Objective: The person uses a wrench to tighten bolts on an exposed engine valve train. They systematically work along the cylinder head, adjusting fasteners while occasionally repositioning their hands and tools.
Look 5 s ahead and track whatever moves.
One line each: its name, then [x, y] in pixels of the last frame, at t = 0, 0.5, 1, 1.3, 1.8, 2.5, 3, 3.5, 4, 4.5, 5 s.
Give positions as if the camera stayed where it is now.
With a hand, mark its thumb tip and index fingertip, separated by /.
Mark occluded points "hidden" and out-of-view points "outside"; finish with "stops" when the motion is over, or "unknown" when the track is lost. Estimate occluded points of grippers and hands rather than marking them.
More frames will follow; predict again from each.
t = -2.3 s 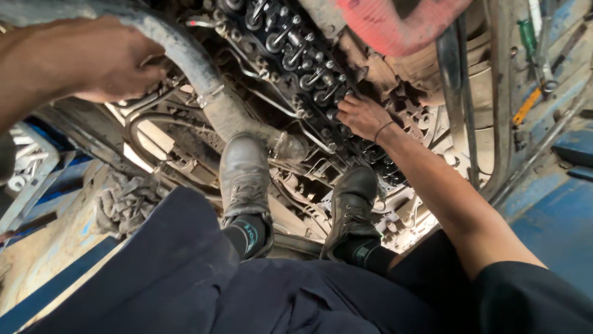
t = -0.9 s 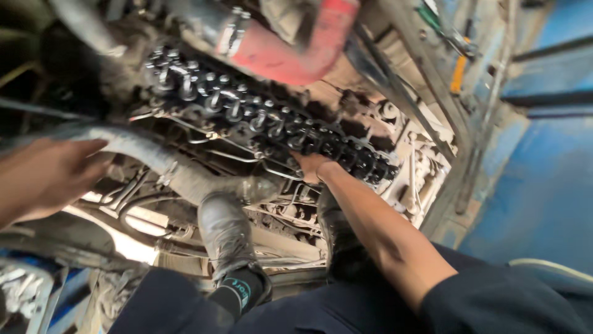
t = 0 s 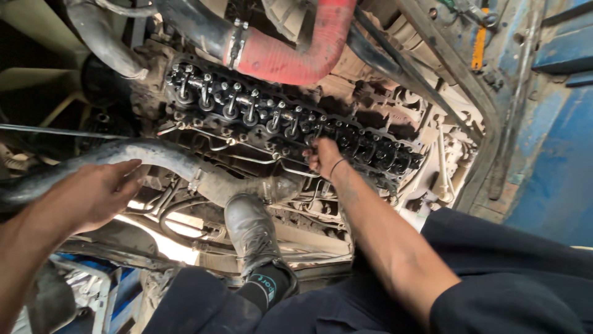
small metal nut: [310, 148] [310, 148] [307, 153] [309, 157] [307, 159] stops
left hand: [141, 183]/[137, 163] [138, 187]/[132, 167] [135, 188]/[131, 167] [145, 192]/[143, 173] [143, 179]/[139, 159] [134, 182]/[132, 160] [138, 178]/[137, 152] [141, 182]/[134, 155] [142, 179]/[136, 152] [141, 176]/[134, 151] [134, 174]/[132, 149]
right hand: [315, 145]/[314, 147] [309, 142]/[309, 146] [304, 151]/[308, 155] [309, 156]/[311, 151] [340, 134]/[344, 137] [331, 142]/[338, 146] [326, 144]/[332, 149] [326, 144]/[333, 149] [326, 144]/[331, 149] [332, 138]/[340, 142] [336, 139]/[338, 127]

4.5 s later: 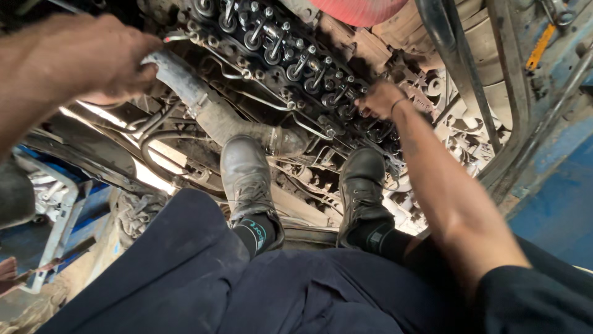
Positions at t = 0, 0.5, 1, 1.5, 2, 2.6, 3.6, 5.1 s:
small metal nut: [323, 120] [323, 120] [323, 120] [323, 120] [323, 120] [323, 120] hidden [336, 123]
left hand: [148, 75]/[143, 45] [138, 72]/[139, 44] [142, 79]/[135, 52] [143, 76]/[140, 49] [150, 80]/[145, 52] [143, 83]/[130, 62] [319, 105]/[316, 114] [321, 97]/[322, 101]
right hand: [355, 101]/[362, 108] [360, 103]/[365, 90] [358, 101]/[364, 87] [358, 101]/[364, 86] [358, 101]/[363, 86] [334, 104]/[330, 96] [360, 109]/[354, 110] [343, 119]/[345, 120]

